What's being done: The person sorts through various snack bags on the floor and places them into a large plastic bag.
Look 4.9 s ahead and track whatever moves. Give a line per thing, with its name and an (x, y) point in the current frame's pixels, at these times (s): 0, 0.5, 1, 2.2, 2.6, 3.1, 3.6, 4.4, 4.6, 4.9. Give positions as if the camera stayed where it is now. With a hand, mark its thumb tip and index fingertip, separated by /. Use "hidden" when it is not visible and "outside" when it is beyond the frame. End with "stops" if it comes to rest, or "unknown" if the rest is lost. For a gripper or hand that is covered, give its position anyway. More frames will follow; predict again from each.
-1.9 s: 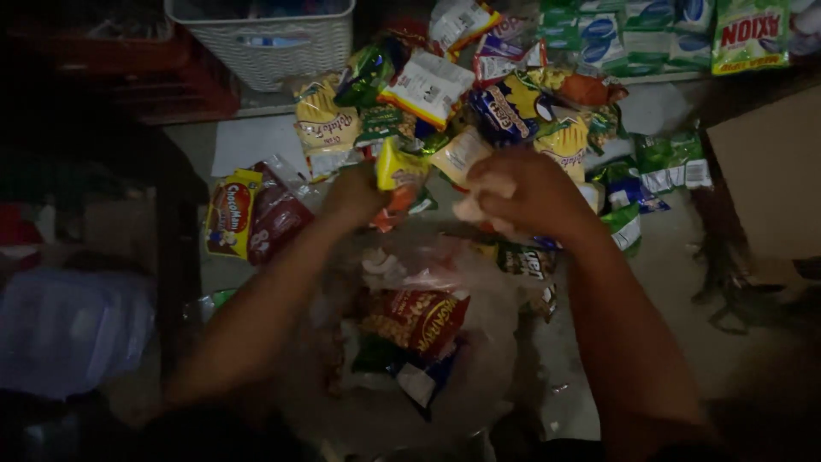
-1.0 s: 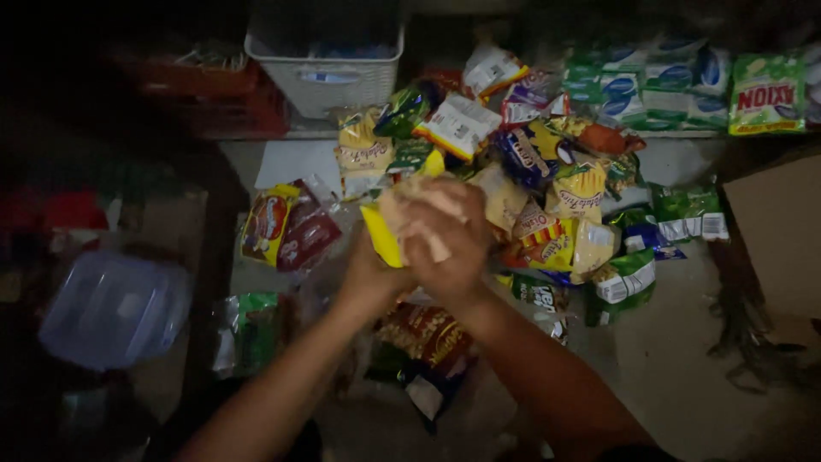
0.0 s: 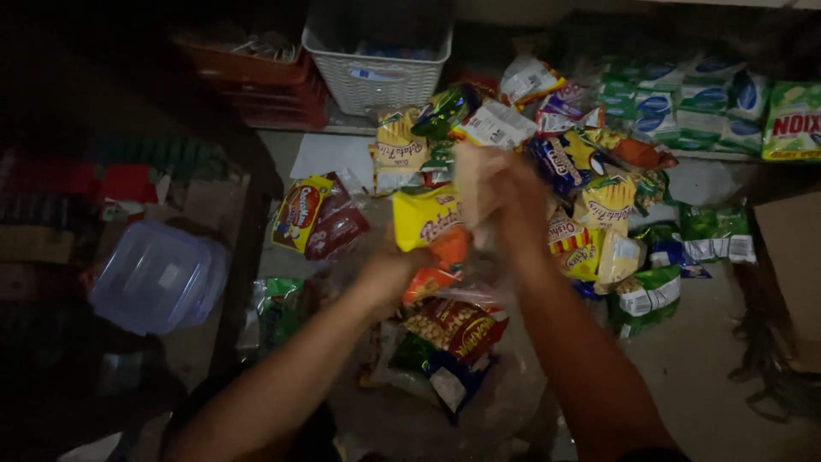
beige wiping cloth: (477, 182) (495, 176) (451, 214) (493, 187) (449, 189) (419, 237) (412, 234) (388, 280) (444, 218) (494, 307)
large clear plastic bag: (443, 359) (443, 359) (443, 359) (443, 359) (443, 359) (443, 359) (443, 359) (443, 359) (443, 359) (425, 365)
yellow-orange Potato Fries packet: (432, 239) (437, 236) (360, 189) (427, 203) (409, 235) (408, 231) (375, 221) (380, 228) (359, 225) (411, 265)
left hand: (434, 260)/(431, 221) (435, 259)/(436, 222) (371, 199)/(353, 169) (373, 189)/(347, 172) (410, 225)/(395, 181) (433, 273)/(409, 179) (365, 208)/(386, 200) (323, 216)/(367, 201) (303, 199)/(354, 178) (400, 275)/(415, 226)
right hand: (497, 175)/(485, 160) (502, 166)/(494, 161) (446, 222)/(445, 215) (450, 194)/(460, 158) (453, 188)/(450, 183) (408, 261)/(409, 244) (396, 244)/(397, 236) (365, 321)/(376, 291) (438, 228)/(451, 206) (502, 338)/(487, 312)

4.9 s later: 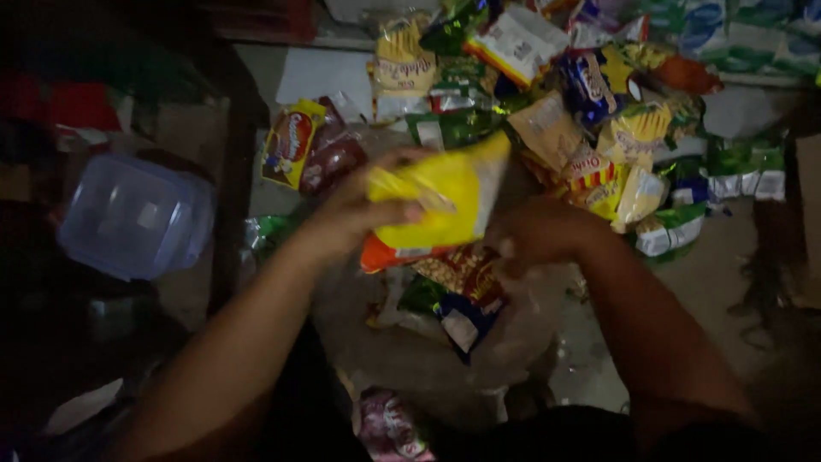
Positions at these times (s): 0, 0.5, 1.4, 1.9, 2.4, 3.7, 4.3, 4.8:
beige wiping cloth: (511, 250) (521, 242) (575, 178) (598, 135) (506, 133) (525, 127) (486, 121) (557, 102)
large clear plastic bag: (436, 308) (436, 291) (447, 299) stops
yellow-orange Potato Fries packet: (430, 205) (473, 297) (469, 238) stops
green Mang Juan chicharron packet: (452, 130) (452, 130) (461, 141) (461, 113) (497, 200) (442, 113) (446, 141) (472, 155)
left hand: (418, 217)/(433, 161) (465, 338)/(505, 292) (451, 164)/(440, 160) (437, 131)/(423, 119) (447, 216)/(451, 161) (409, 122)/(409, 106) (413, 105)/(429, 88) (455, 173)/(446, 98)
right hand: (518, 282)/(501, 255) (516, 240)/(502, 240) (579, 174)/(569, 160) (596, 120)/(593, 103) (499, 127)/(509, 109) (530, 103)/(537, 102) (468, 145)/(488, 92) (570, 84)/(557, 78)

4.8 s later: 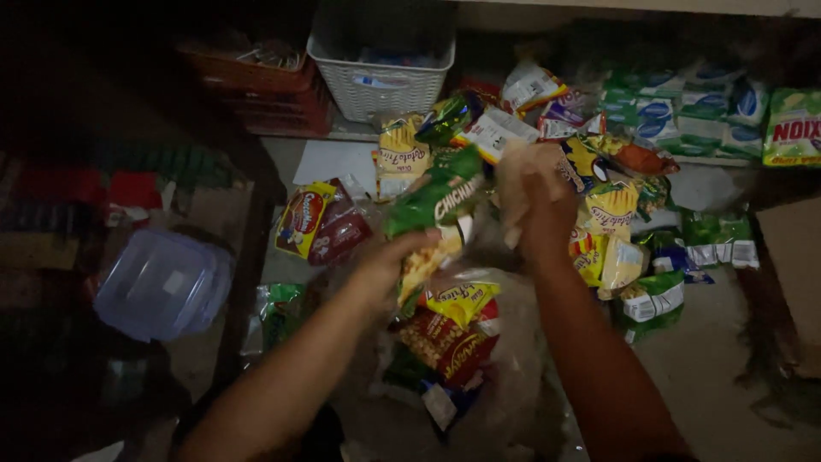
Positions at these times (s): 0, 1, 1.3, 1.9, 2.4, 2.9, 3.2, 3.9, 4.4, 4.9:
beige wiping cloth: (526, 180) (408, 236) (466, 206) (527, 248) (560, 333) (605, 306) (578, 336) (495, 380) (512, 396) (526, 381)
large clear plastic bag: (443, 359) (443, 359) (443, 359) (443, 366) (430, 351) (450, 348) (442, 348) (362, 341) (367, 344) (347, 333)
green Mang Juan chicharron packet: (434, 225) (392, 189) (377, 210) (379, 215) (477, 366) (442, 325) stops
left hand: (438, 238)/(431, 176) (410, 212)/(429, 196) (348, 187)/(409, 177) (320, 190)/(368, 189) (451, 402)/(489, 390) (443, 322)/(435, 274) (370, 306)/(365, 286) (337, 263)/(336, 233) (425, 333)/(439, 303) (537, 296)/(548, 278)
right hand: (535, 166)/(525, 161) (402, 260)/(386, 231) (466, 210)/(471, 188) (518, 240)/(516, 197) (561, 336)/(541, 306) (616, 304)/(592, 271) (582, 345)/(570, 300) (488, 393)/(501, 388) (515, 420)/(503, 402) (518, 393)/(505, 355)

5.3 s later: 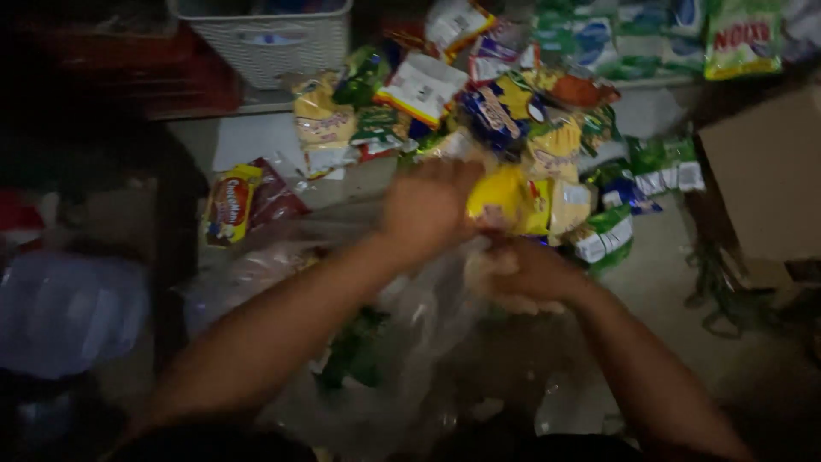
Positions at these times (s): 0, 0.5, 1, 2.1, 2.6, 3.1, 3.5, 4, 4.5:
beige wiping cloth: (503, 280) (480, 75) (459, 104) (431, 115) (324, 215) (367, 139) (354, 155) (334, 180) (429, 125)
large clear plastic bag: (346, 314) (360, 296) (355, 277) (347, 303) (347, 312) (347, 302) (355, 310) (339, 322) (351, 309)
yellow-orange Potato Fries packet: (494, 201) (326, 141) (345, 161) (336, 177) (254, 164) (315, 153) (335, 201) (343, 164) (340, 184)
left hand: (478, 225)/(475, 168) (347, 192)/(299, 143) (359, 200)/(300, 138) (354, 213)/(324, 149) (207, 158)/(247, 138) (308, 201)/(283, 144) (293, 173)/(333, 145) (377, 196)/(381, 173) (367, 215)/(340, 143)
right hand: (487, 275)/(484, 254) (478, 94)/(494, 48) (450, 121)/(459, 103) (425, 110)/(435, 105) (307, 232)/(310, 214) (343, 214)/(345, 149) (390, 190)/(372, 130) (312, 217)/(300, 189) (434, 128)/(430, 119)

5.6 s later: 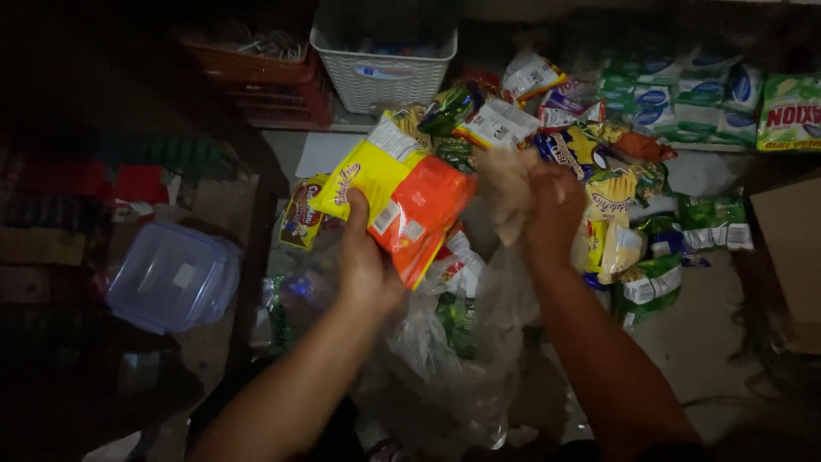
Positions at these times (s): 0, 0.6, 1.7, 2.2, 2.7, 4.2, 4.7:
beige wiping cloth: (511, 186) (518, 185) (537, 376) (574, 369) (644, 324) (491, 202) (577, 170)
large clear plastic bag: (430, 327) (423, 328) (428, 306) (418, 297) (418, 297) (412, 320) (435, 317)
yellow-orange Potato Fries packet: (395, 199) (466, 255) (429, 289) (434, 298) stops
green Mang Juan chicharron packet: (571, 313) (571, 313) (571, 313) (558, 304) (617, 279) (463, 179) (471, 206)
left hand: (351, 192)/(393, 170) (434, 230)/(436, 211) (401, 323)/(408, 275) (565, 361)/(561, 361) (631, 331)/(623, 304) (470, 211)/(466, 173) (471, 226)/(443, 163)
right hand: (529, 177)/(525, 178) (504, 178)/(499, 169) (539, 399)/(496, 355) (554, 315)/(563, 316) (627, 333)/(615, 300) (454, 233)/(462, 202) (545, 175)/(554, 168)

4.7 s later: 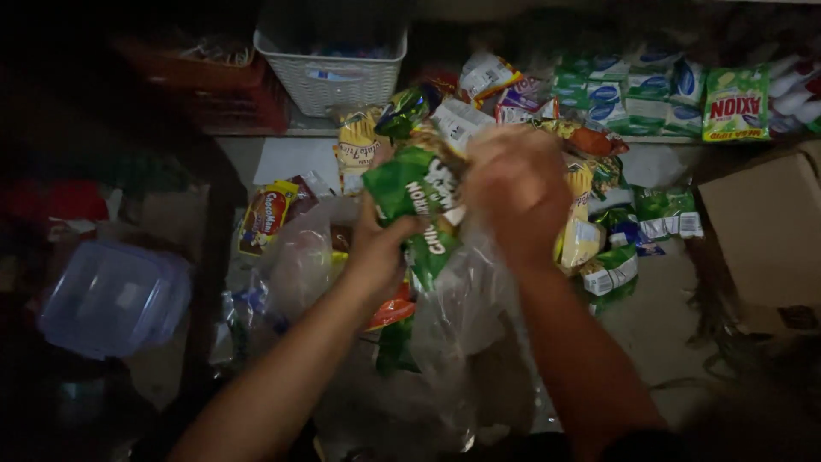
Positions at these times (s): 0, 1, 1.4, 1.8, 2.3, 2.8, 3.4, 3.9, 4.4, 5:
beige wiping cloth: (511, 164) (455, 184) (485, 211) (484, 171) (460, 165) (395, 225) (456, 187) (490, 169) (535, 245) (449, 250)
large clear plastic bag: (391, 321) (403, 311) (394, 318) (391, 322) (388, 323) (381, 332) (383, 330) (394, 319) (393, 316) (370, 294)
green Mang Juan chicharron packet: (419, 205) (340, 159) (431, 184) (414, 210) (413, 225) (371, 169) (358, 169) (417, 195) (422, 276) (371, 234)
left hand: (419, 226)/(389, 164) (339, 188)/(346, 161) (434, 245)/(380, 140) (406, 225)/(403, 190) (432, 239)/(414, 174) (356, 198)/(377, 188) (342, 182)/(346, 168) (383, 193)/(379, 182) (379, 286)/(405, 241) (301, 216)/(287, 192)
right hand: (481, 171)/(487, 163) (444, 187)/(445, 172) (436, 200)/(447, 145) (454, 192)/(462, 153) (434, 183)/(438, 158) (370, 251)/(369, 230) (436, 207)/(432, 199) (490, 143)/(461, 139) (526, 275)/(503, 203) (440, 281)/(428, 246)

